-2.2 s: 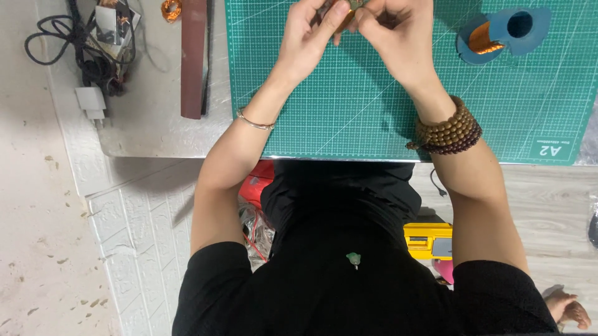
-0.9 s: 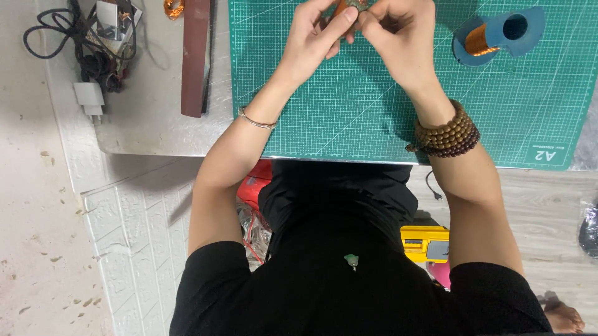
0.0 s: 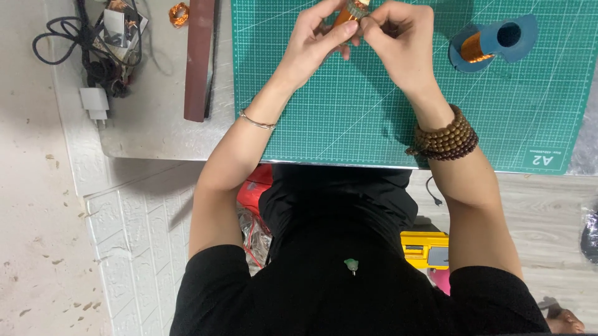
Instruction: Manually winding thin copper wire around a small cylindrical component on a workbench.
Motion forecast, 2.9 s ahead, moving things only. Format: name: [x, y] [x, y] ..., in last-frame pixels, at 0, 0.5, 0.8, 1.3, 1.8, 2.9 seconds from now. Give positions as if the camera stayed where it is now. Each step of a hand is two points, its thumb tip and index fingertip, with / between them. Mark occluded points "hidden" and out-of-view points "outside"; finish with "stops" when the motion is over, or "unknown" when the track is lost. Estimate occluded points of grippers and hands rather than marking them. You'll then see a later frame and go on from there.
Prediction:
small copper-wound cylindrical armature: [350, 13] [353, 9] [352, 18] [343, 27] [339, 27] [342, 17]
left hand: [355, 27]/outside [352, 18]/outside [348, 15]/[360, 4] [340, 12]/[354, 18] [336, 20]/[342, 26] [344, 30]/[354, 7]
right hand: [359, 15]/[356, 38] [361, 14]/[363, 34] [360, 14]/[359, 35] [362, 15]/[366, 28] [353, 23]/[359, 45] [353, 26]/[352, 42]

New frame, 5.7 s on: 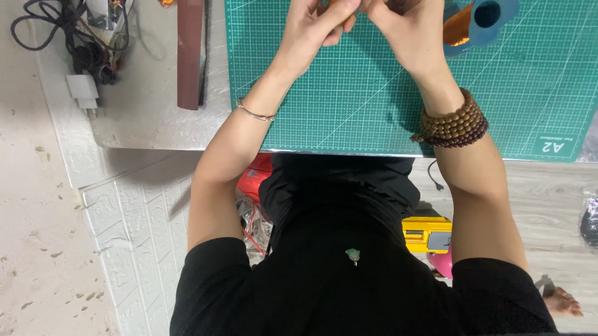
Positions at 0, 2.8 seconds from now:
left hand: outside outside/[348, 17]

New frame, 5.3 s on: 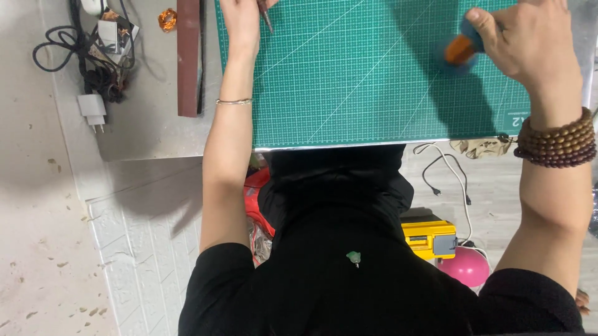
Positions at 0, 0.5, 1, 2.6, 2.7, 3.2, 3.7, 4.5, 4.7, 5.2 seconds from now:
small copper-wound cylindrical armature: hidden hidden outside [300, 31] [300, 32] [303, 28] [307, 27] [310, 15] [312, 20] [314, 20]
blue spool of copper wire: [466, 44] [475, 29] [481, 38] stops
right hand: [464, 18]/[487, 40] [485, 7]/[511, 19] [484, 25]/[484, 23] unknown

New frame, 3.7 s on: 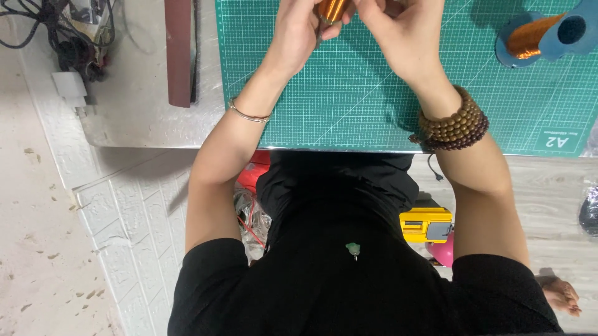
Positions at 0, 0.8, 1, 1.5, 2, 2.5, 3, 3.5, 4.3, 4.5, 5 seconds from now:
small copper-wound cylindrical armature: [333, 8] outside [340, 1] [342, 0] [339, 1] outside [341, 0] outside outside outside outside
left hand: outside outside/[351, 1] outside/[353, 0] outside outside/[342, 8] outside/[341, 5] outside/[353, 1] outside [344, 5]/[332, 16] [350, 5]/outside outside
right hand: outside/[366, 10] outside/[359, 7] outside/[373, 8] outside/[379, 4] outside/[364, 13] outside/[362, 9] outside/[371, 9] outside/[385, 6] outside/[364, 9] outside/[361, 7] outside/[370, 2]

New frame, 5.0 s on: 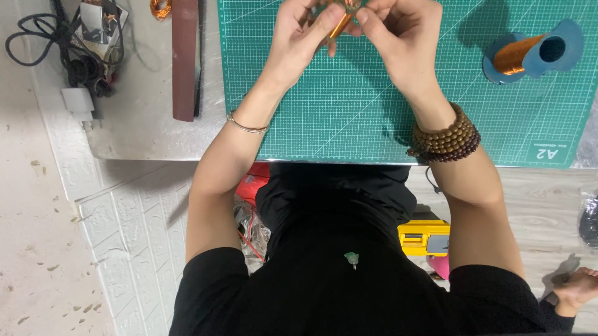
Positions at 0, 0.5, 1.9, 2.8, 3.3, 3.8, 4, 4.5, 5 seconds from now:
small copper-wound cylindrical armature: [343, 17] [332, 31] [334, 39] [334, 25] [337, 27] [339, 34] [340, 35] [339, 31] [337, 30]
left hand: [340, 11]/[353, 1] [328, 12]/[332, 44] [335, 24]/[339, 49] [325, 4]/[363, 7] [328, 5]/[351, 33] [338, 19]/[356, 28] [339, 22]/[356, 27] [334, 16]/[344, 36] [334, 12]/[350, 21]
right hand: [360, 10]/[362, 27] [354, 17]/[378, 41] unknown

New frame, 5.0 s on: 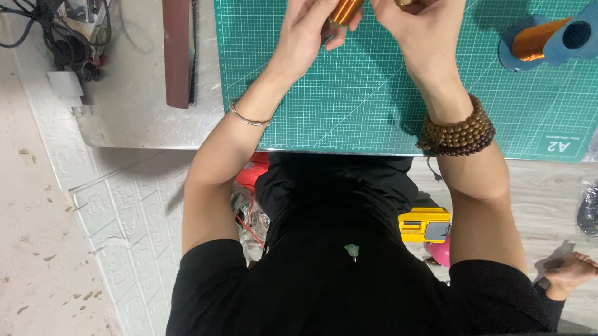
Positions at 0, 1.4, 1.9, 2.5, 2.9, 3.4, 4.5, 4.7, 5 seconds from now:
small copper-wound cylindrical armature: [345, 10] outside [354, 0] outside outside outside outside stops
left hand: outside outside outside outside [347, 8]/outside [356, 14]/outside outside outside outside
right hand: outside/[399, 14] outside/[382, 9] outside/[386, 14] [356, 1]/[366, 16] [356, 4]/[367, 19] [358, 2]/[368, 16] outside/[378, 9] outside/[371, 9] outside/[373, 14]

